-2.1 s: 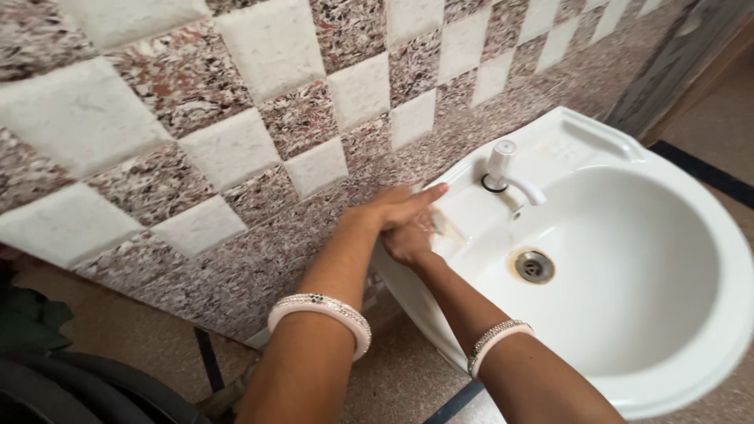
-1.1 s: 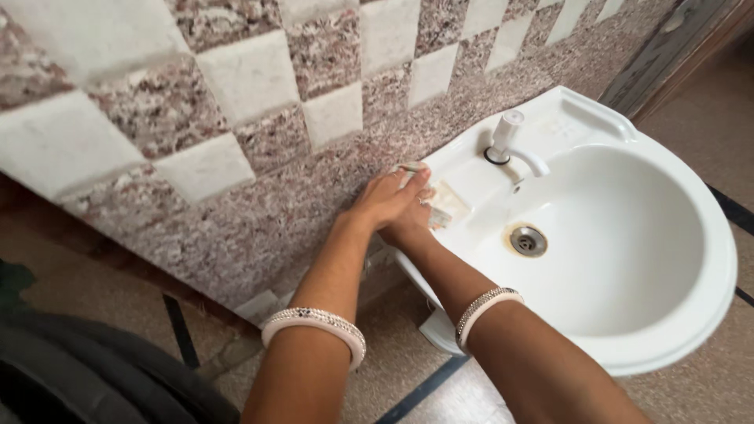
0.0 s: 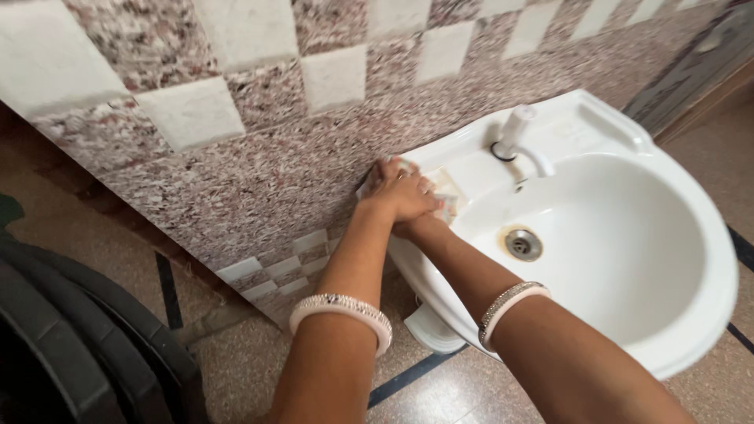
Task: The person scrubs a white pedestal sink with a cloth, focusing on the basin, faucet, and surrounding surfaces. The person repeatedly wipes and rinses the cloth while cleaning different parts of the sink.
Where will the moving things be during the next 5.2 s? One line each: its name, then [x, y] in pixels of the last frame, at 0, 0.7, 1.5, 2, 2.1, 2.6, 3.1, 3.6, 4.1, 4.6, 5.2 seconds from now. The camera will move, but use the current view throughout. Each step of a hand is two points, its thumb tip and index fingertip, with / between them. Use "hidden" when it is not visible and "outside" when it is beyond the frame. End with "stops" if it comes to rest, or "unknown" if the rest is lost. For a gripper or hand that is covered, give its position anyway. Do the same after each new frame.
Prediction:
small beige patterned cloth: [434, 200] [407, 179] [518, 283] [470, 268] [475, 269] [553, 263] [560, 273] [492, 276] [472, 264] [535, 260] [626, 228]
left hand: [434, 204]/[416, 181] [457, 215]/[438, 188] [485, 256]/[436, 222] [448, 247]/[420, 214] [454, 251]/[425, 219] [554, 278]/[503, 262] [588, 264]/[516, 245] [453, 249]/[421, 223] [469, 252]/[439, 225] [546, 283]/[489, 253] [673, 285]/[603, 249]
right hand: [368, 204]/[370, 170] [377, 240]/[378, 191] [428, 298]/[455, 231] [392, 281]/[399, 234] [398, 283]/[402, 240] [500, 310]/[490, 283] [557, 258]/[528, 256] [414, 302]/[417, 259] [389, 272]/[399, 223] [476, 318]/[463, 271] [594, 296]/[569, 260]

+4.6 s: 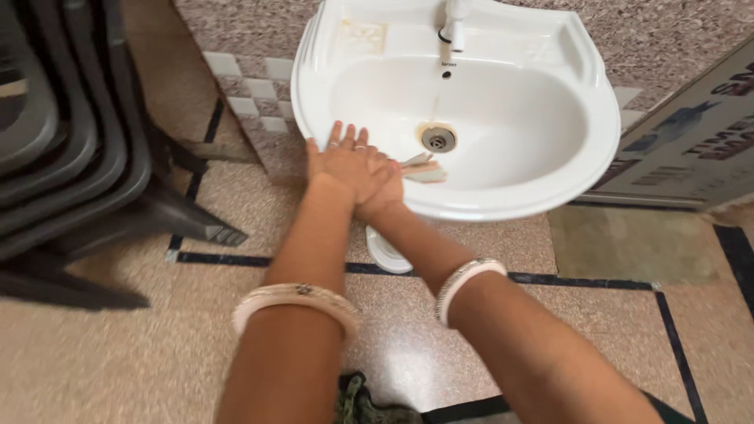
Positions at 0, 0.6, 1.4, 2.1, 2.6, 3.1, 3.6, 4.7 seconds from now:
small beige patterned cloth: [421, 171] [516, 173] [529, 90] [564, 109] [475, 225] [398, 225] [449, 209] [365, 199]
left hand: [392, 166]/[366, 129] [512, 224]/[471, 172] [574, 130]/[576, 85] [579, 155]/[581, 131] [532, 211]/[551, 199] [444, 202]/[438, 199] [486, 149]/[480, 133] [385, 159]/[382, 161]
right hand: [339, 185]/[350, 147] [448, 217]/[447, 180] [523, 129]/[548, 86] [548, 131]/[564, 127] [491, 180]/[488, 188] [394, 172]/[387, 182] [452, 184]/[467, 182] [362, 211]/[391, 182]

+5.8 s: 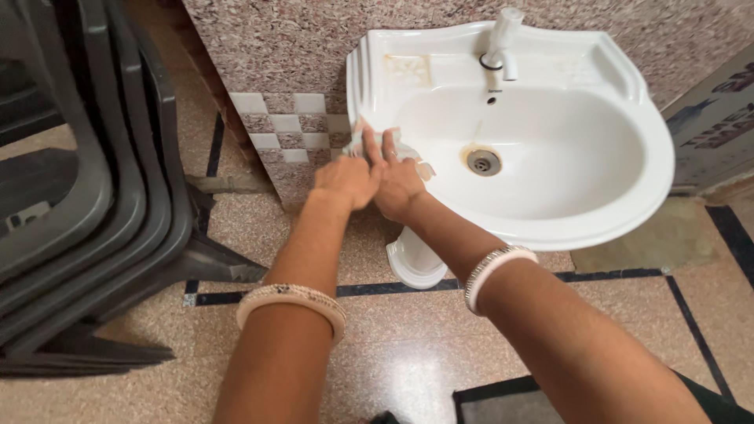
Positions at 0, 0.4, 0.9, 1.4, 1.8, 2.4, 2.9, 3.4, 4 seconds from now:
small beige patterned cloth: [389, 148] [435, 188] [540, 196] [437, 111] [429, 101] [518, 153] [457, 153] [440, 156] [468, 141]
left hand: [382, 164]/[362, 178] [468, 237]/[437, 226] [484, 229]/[475, 215] [404, 128]/[418, 97] [385, 128]/[399, 99] [445, 127]/[461, 111] [448, 131]/[452, 130] [452, 127]/[449, 123] [462, 122]/[465, 114]
right hand: [376, 187]/[362, 151] [466, 245]/[451, 232] [548, 200]/[546, 202] [440, 109]/[461, 78] [408, 130]/[407, 98] [537, 137]/[552, 136] [457, 149]/[458, 146] [450, 150]/[439, 146] [467, 131]/[474, 130]

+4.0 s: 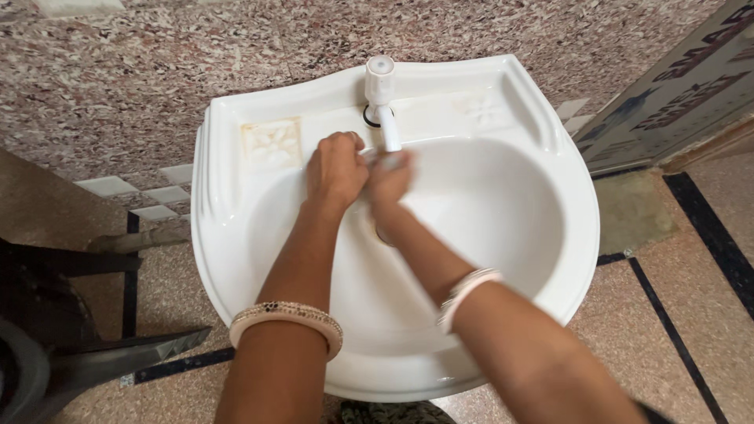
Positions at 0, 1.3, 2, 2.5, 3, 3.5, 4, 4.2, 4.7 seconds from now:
small beige patterned cloth: [386, 161] [484, 182] [491, 179] [476, 193] [459, 166] [440, 136] [465, 229] [460, 179] [474, 276]
left hand: [357, 161]/[360, 149] [431, 184]/[426, 175] [436, 190]/[435, 187] [433, 188]/[437, 181] [348, 210]/[353, 198] [410, 177]/[411, 165] [441, 198]/[442, 189] [438, 189]/[438, 170] [443, 251]/[452, 239]
right hand: [384, 151]/[391, 147] [463, 201]/[460, 189] [452, 193]/[453, 186] [470, 200]/[475, 170] [318, 246]/[325, 233] [434, 173]/[423, 164] [462, 230]/[450, 227] [468, 205]/[454, 191] [462, 278]/[459, 274]

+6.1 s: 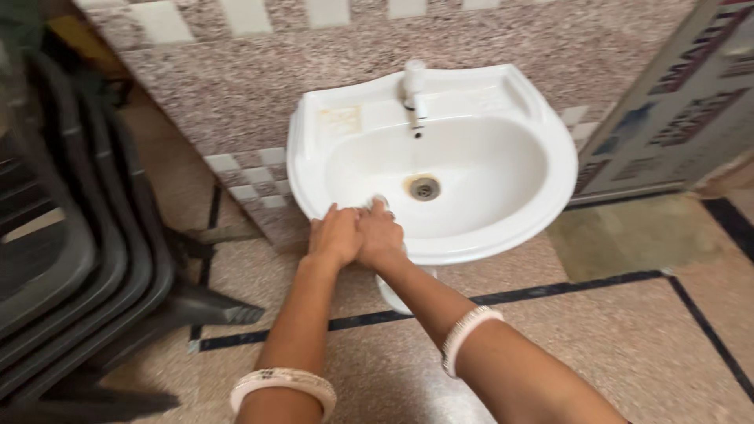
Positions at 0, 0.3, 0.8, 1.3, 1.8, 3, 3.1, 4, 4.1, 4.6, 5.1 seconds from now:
small beige patterned cloth: [377, 206] [325, 220] [348, 223] [318, 171] [345, 154] [378, 218] [370, 219] [343, 239] [362, 249] [469, 279] [371, 127]
left hand: [355, 228]/[361, 214] [310, 215]/[317, 187] [319, 225]/[334, 200] [289, 202]/[299, 182] [324, 154]/[330, 148] [363, 183]/[374, 174] [355, 180]/[365, 170] [325, 222]/[338, 213] [340, 239]/[352, 228] [385, 271]/[393, 249] [323, 151]/[335, 141]
right hand: [349, 237]/[361, 214] [307, 203]/[317, 180] [342, 248]/[361, 209] [307, 215]/[313, 176] [345, 164]/[348, 156] [374, 212]/[382, 199] [364, 206]/[369, 197] [326, 248]/[341, 227] [347, 263]/[360, 238] [445, 261]/[447, 256] [383, 117]/[388, 106]

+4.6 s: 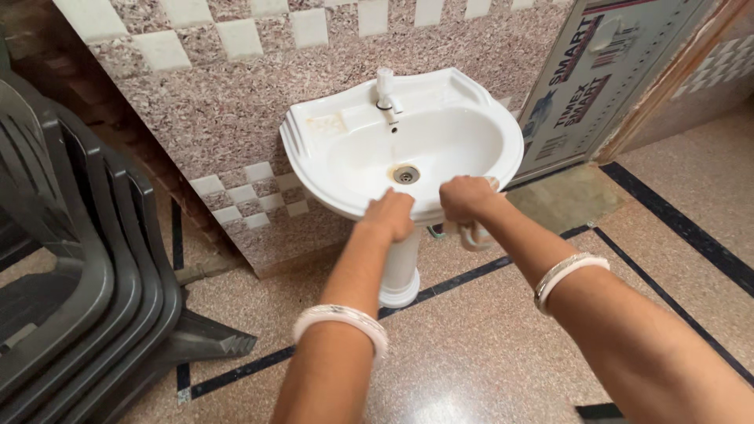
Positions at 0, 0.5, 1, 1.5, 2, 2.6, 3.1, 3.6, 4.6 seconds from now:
small beige patterned cloth: [474, 226] [368, 119] [386, 134] [355, 141] [372, 134] [344, 157] [393, 137] [378, 146] [374, 143]
left hand: [408, 225]/[410, 209] [332, 140]/[340, 132] [344, 124]/[350, 121] [331, 136]/[340, 132] [347, 121]/[356, 109] [344, 144]/[345, 137] [380, 144]/[392, 130] [360, 140]/[368, 134] [360, 137]/[377, 124]
right hand: [451, 215]/[452, 212] [379, 109]/[380, 101] [356, 155]/[377, 135] [345, 162]/[343, 161] [373, 136]/[384, 113] [335, 161]/[330, 159] [388, 148]/[393, 129] [369, 144]/[380, 126] [370, 140]/[385, 121]

